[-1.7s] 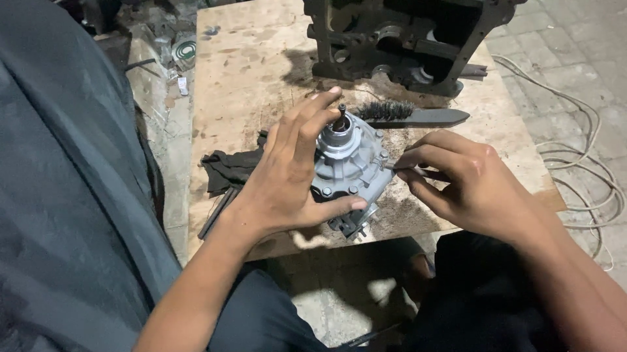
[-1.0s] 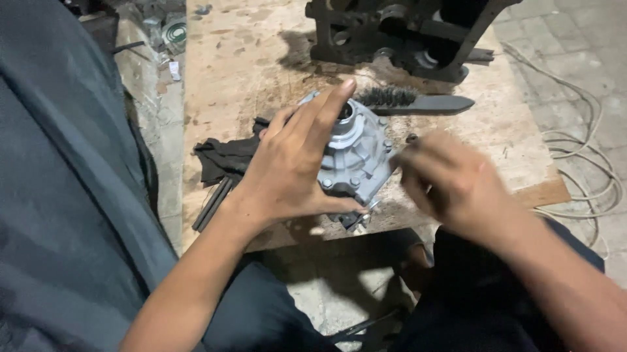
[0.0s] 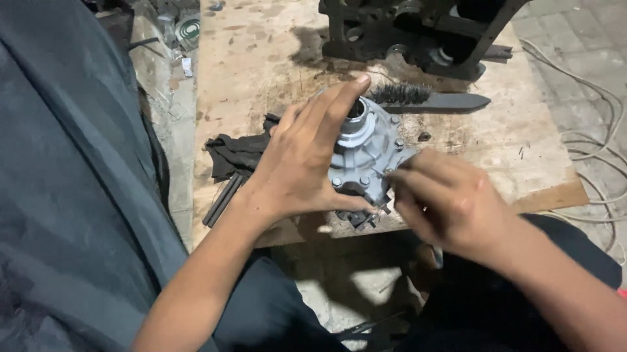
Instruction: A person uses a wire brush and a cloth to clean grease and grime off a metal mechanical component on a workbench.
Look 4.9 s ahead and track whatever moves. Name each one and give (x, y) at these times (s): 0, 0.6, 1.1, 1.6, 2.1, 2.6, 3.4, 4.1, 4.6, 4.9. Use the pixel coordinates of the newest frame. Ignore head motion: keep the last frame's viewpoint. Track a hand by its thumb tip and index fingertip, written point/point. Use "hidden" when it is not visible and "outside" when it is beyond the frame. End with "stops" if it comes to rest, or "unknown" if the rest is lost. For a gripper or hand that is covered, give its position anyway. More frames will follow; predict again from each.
thin metal scraper blade: (390, 176) hidden hidden (385, 194) (402, 174) (418, 155) hidden hidden hidden hidden
right hand: (399, 187)/(387, 181) (423, 160)/(408, 160) (411, 173)/(393, 177) (393, 208)/(388, 190) (417, 176)/(397, 179) (428, 154)/(420, 149) (409, 183)/(400, 179) (421, 165)/(421, 166) (409, 173)/(400, 176) (410, 165)/(406, 168)

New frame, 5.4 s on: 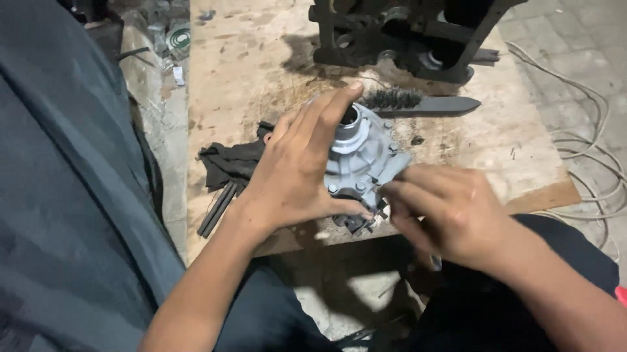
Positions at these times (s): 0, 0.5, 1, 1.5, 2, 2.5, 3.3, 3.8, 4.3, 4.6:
thin metal scraper blade: (384, 196) hidden hidden hidden (412, 158) (399, 174) (377, 200) (431, 166) (436, 170) (454, 169)
right hand: (389, 203)/(385, 196) (400, 164)/(393, 166) (409, 175)/(395, 184) (388, 210)/(377, 206) (418, 160)/(413, 154) (408, 175)/(400, 182) (384, 210)/(390, 211) (440, 177)/(430, 165) (436, 181)/(431, 164) (439, 173)/(453, 166)

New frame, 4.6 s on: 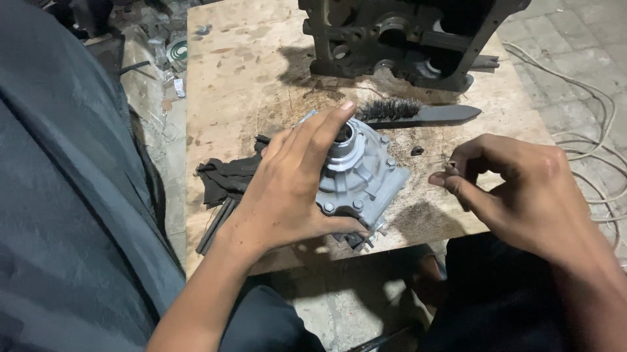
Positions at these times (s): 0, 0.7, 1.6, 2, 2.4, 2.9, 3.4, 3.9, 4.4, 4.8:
dark cloth rag: (226, 179) (226, 179) (226, 179) (226, 179) (226, 179) (226, 179) (241, 184) (236, 155) (489, 158) (406, 200)
thin metal scraper blade: (456, 181) (431, 182) (414, 163) (414, 187) (415, 218) stops
left hand: (369, 238)/(344, 111) (371, 240)/(346, 110) (371, 239)/(345, 114) (373, 238)/(344, 112) (369, 240)/(348, 112) (369, 238)/(345, 111) (239, 180)/(197, 153) (207, 150)/(208, 163) (400, 139)/(384, 110) (365, 129)/(363, 116)
right hand: (440, 187)/(454, 179) (414, 174)/(421, 161) (401, 217)/(399, 168) (381, 262)/(385, 201) (413, 217)/(423, 164) (401, 241)/(391, 188) (426, 235)/(414, 184) (434, 227)/(438, 190) (496, 194)/(470, 155) (382, 217)/(378, 202)

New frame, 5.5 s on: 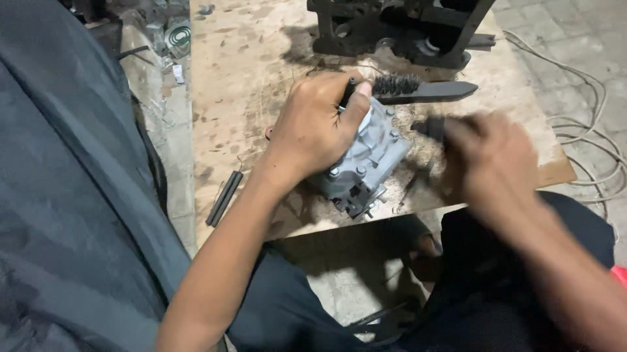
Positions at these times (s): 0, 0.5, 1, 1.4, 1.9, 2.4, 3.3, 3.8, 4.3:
dark cloth rag: (446, 137) (403, 112) (409, 162) (399, 132) (403, 143) (400, 138) (387, 152) (423, 134) (408, 150)
left hand: (369, 85)/(367, 93) (365, 83)/(370, 87) (370, 79)/(369, 93) (371, 81)/(369, 92) (374, 83)/(368, 96) (372, 82)/(365, 96) (369, 85)/(359, 104) (372, 81)/(355, 107) (369, 84)/(357, 101)
right hand: (446, 123)/(448, 139) (399, 121)/(386, 112) (412, 160)/(413, 177) (380, 140)/(386, 122) (401, 146)/(376, 132) (381, 148)/(380, 124) (404, 148)/(376, 123) (409, 125)/(402, 102) (382, 133)/(378, 118)

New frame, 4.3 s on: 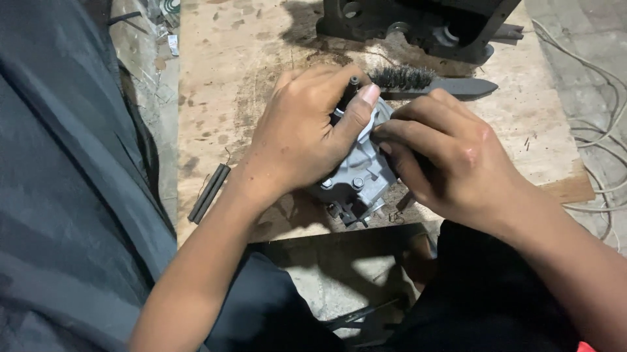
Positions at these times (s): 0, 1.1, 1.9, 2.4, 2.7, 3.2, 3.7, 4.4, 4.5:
dark cloth rag: (411, 164) (418, 148) (445, 166) (456, 123) (456, 106) (397, 144) (469, 164) (430, 165) (434, 157)
left hand: (372, 90)/(357, 105) (374, 87)/(357, 106) (376, 86)/(365, 94) (371, 87)/(369, 96) (369, 87)/(369, 100) (369, 89)/(372, 82) (369, 90)/(370, 87) stops
right hand: (384, 145)/(380, 127) (384, 132)/(386, 116) (432, 127)/(426, 135) (510, 73)/(518, 58) (504, 81)/(552, 3) (386, 143)/(373, 84) (442, 98)/(449, 100) (398, 154)/(389, 145) (395, 141)/(398, 131)

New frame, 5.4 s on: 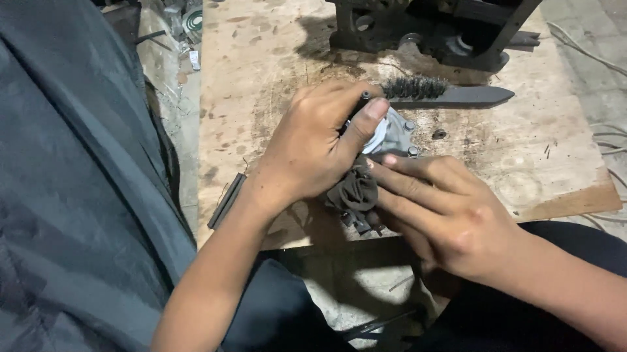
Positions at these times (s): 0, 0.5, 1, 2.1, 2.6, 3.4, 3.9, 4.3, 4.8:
dark cloth rag: (355, 191) (394, 208) (398, 178) (399, 152) (477, 164) (429, 161) (427, 175) (425, 145) (430, 155)
left hand: (381, 105)/(369, 123) (379, 107)/(382, 102) (376, 103)/(372, 119) (374, 105)/(379, 110) (373, 102)/(382, 108) (378, 103)/(385, 101) (378, 107)/(383, 106) (376, 105)/(381, 106) (370, 110)/(375, 119)
right hand: (386, 218)/(377, 194) (411, 187)/(404, 196) (376, 182)/(379, 154) (393, 192)/(372, 164) (453, 151)/(442, 155) (426, 166)/(404, 149) (414, 187)/(403, 162) (404, 155)/(397, 140) (397, 165)/(410, 152)

